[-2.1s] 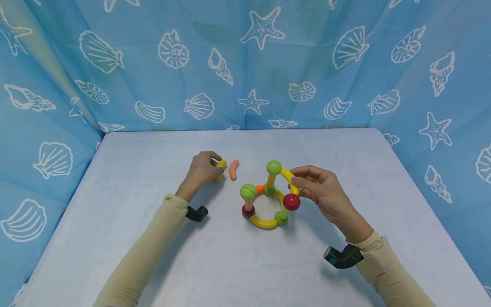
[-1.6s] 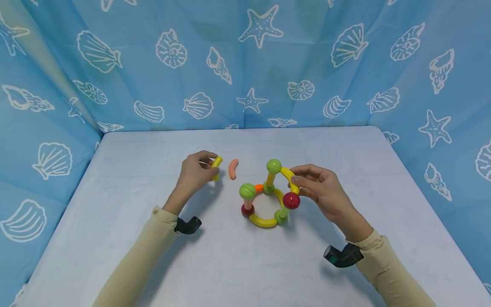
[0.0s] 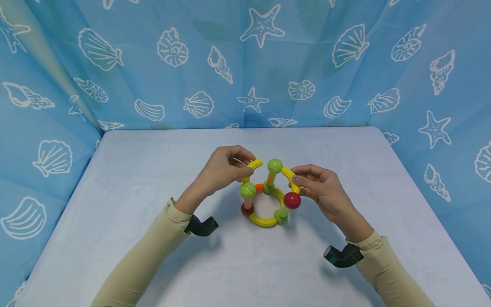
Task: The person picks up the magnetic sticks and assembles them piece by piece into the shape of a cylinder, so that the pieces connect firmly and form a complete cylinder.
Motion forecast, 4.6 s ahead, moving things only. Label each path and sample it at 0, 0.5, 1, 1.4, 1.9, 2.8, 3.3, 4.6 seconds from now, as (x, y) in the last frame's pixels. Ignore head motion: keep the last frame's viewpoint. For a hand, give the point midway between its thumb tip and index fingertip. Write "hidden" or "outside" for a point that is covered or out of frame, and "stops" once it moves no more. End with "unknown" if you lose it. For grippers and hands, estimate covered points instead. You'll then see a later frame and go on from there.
yellow curved magnetic stick: (250, 167) (254, 169) (254, 169) (253, 170) (253, 170) (256, 166) (263, 161) (273, 160)
left hand: (257, 166) (261, 168) (261, 169) (257, 167) (244, 188) (249, 201) (251, 193) (234, 170)
right hand: (293, 173) (293, 174) (292, 174) (293, 174) (297, 177) (289, 206) (284, 217) (303, 194)

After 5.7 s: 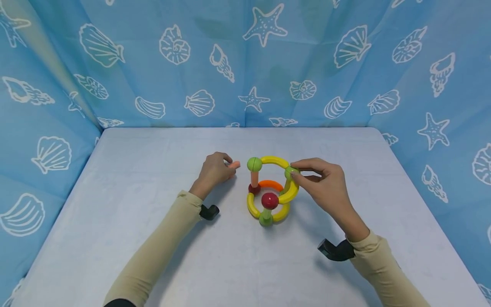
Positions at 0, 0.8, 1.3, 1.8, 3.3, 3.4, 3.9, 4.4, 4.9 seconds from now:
pink curved magnetic stick: (234, 165) (228, 173) (229, 178) (234, 184) (250, 183) (250, 184) (251, 185) stops
left hand: (237, 166) (233, 173) (237, 175) (241, 181) (255, 180) (255, 180) (256, 181) stops

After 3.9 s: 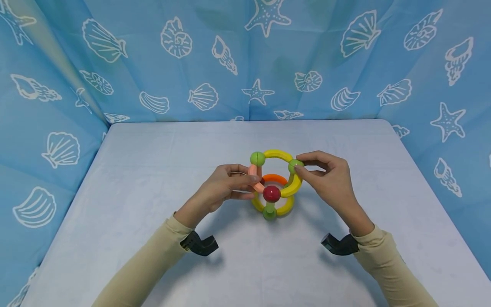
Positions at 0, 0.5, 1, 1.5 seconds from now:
right hand: (298, 163) (301, 164) (304, 164) (306, 174)

